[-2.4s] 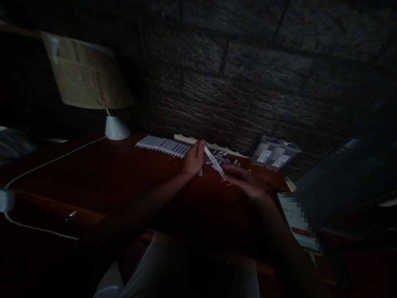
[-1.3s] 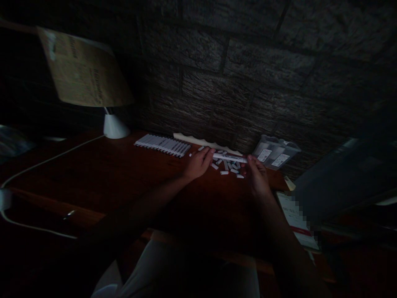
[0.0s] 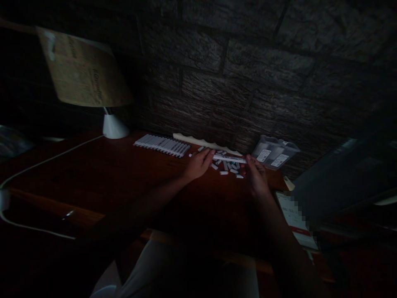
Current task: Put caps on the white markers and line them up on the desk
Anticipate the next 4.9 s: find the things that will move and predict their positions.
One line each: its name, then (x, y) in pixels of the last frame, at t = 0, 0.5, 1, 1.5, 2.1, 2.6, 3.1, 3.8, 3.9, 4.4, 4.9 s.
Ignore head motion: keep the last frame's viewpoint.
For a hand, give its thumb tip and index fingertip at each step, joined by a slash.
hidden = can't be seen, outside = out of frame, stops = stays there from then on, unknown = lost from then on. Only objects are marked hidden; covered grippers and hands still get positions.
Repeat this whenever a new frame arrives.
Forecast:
left hand: (214, 152)/(212, 163) (214, 153)/(213, 163) (215, 153)/(213, 163) (215, 153)/(213, 163) (215, 154)/(213, 163) (215, 154)/(213, 163) (215, 154)/(213, 163) (216, 155)/(213, 164) (216, 155)/(213, 165) (216, 155)/(215, 161) (219, 158)/(222, 156)

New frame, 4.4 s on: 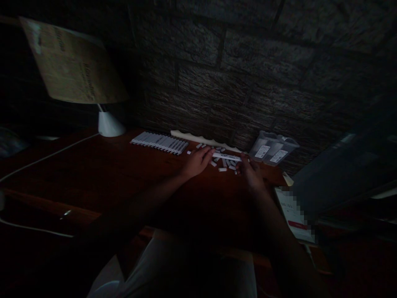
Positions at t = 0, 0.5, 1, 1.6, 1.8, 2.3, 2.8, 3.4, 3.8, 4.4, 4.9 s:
white marker: (226, 156) (232, 158) (226, 160) (220, 158) (219, 157) (220, 153) (217, 160) (210, 167) (210, 169) (211, 170) (235, 163)
left hand: (213, 152)/(213, 158) (217, 155)/(220, 152) (213, 150)/(208, 166) (209, 144)/(207, 150) (209, 142)/(208, 151) (209, 143)/(207, 145) (210, 145)/(209, 143) (212, 147)/(211, 147) (214, 148)/(213, 147) (214, 148)/(214, 147) (224, 176)/(225, 170)
right hand: (240, 153)/(239, 163) (246, 152)/(242, 161) (242, 152)/(236, 163) (233, 157)/(229, 169) (234, 157)/(227, 167) (231, 157)/(227, 167) (223, 162)/(213, 171) (208, 185)/(200, 180) (208, 189)/(203, 187) (209, 188)/(203, 185) (250, 150)/(247, 158)

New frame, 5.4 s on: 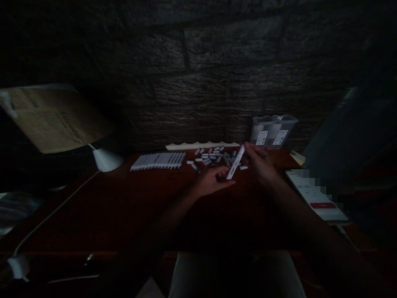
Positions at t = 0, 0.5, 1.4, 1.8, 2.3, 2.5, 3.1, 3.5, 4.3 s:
white marker: (236, 162) (232, 155) (256, 129) (254, 135) (254, 134) hidden hidden hidden hidden
left hand: (233, 183)/(231, 174) (228, 172)/(226, 166) (219, 164)/(221, 167) (220, 165)/(221, 167) (220, 165)/(222, 166) (220, 165)/(222, 166) (203, 170)/(196, 177) (208, 168)/(204, 169) (188, 162)/(186, 160)
right hand: (244, 145)/(240, 148) (233, 155)/(234, 150) (254, 122)/(259, 131) (253, 126)/(255, 128) (254, 126)/(256, 128) (255, 127)/(256, 124) (236, 160)/(233, 160) (240, 158)/(237, 159) (233, 161)/(233, 167)

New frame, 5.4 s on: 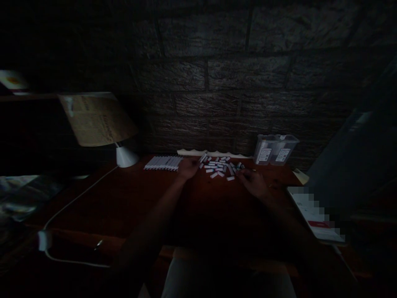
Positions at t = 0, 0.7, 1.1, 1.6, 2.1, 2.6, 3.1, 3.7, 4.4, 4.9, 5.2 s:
white marker: (201, 161) (232, 176) (217, 163) (215, 161) (214, 163) (215, 163) stops
white marker cap: (231, 178) (231, 178) (231, 178) (230, 174) (231, 174) (232, 174) (233, 174) (236, 173) (232, 174) (239, 174) (231, 180)
left hand: (200, 163)/(200, 163) (231, 182)/(233, 177) (217, 164)/(218, 164) (217, 163)/(217, 161) (217, 162)/(219, 160) (218, 163)/(222, 161) stops
right hand: (238, 173)/(236, 177) (237, 170)/(233, 170) (234, 179)/(229, 175) (233, 177)/(230, 175) (231, 179)/(230, 173) (232, 179)/(231, 175) (231, 178)/(232, 176) (233, 176)/(233, 173) (234, 177)/(232, 172) (241, 169)/(238, 168) (232, 178)/(230, 180)

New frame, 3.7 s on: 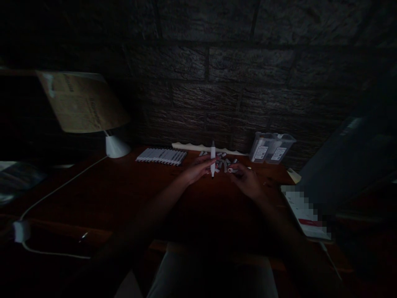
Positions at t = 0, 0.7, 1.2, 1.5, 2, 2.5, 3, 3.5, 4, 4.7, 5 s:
white marker cap: (231, 170) (228, 170) (234, 171) (226, 176) (227, 178) (234, 169) (231, 164) (229, 167) (229, 167) (229, 174) (229, 173)
right hand: (228, 173)/(228, 169) (229, 173)/(227, 169) (236, 165)/(234, 164) (227, 174)/(225, 177) (227, 173)/(227, 176) (234, 166)/(235, 166) (229, 168)/(230, 164) (226, 171)/(225, 167) (228, 169)/(226, 165) (228, 179)/(226, 177) (229, 175)/(228, 174)

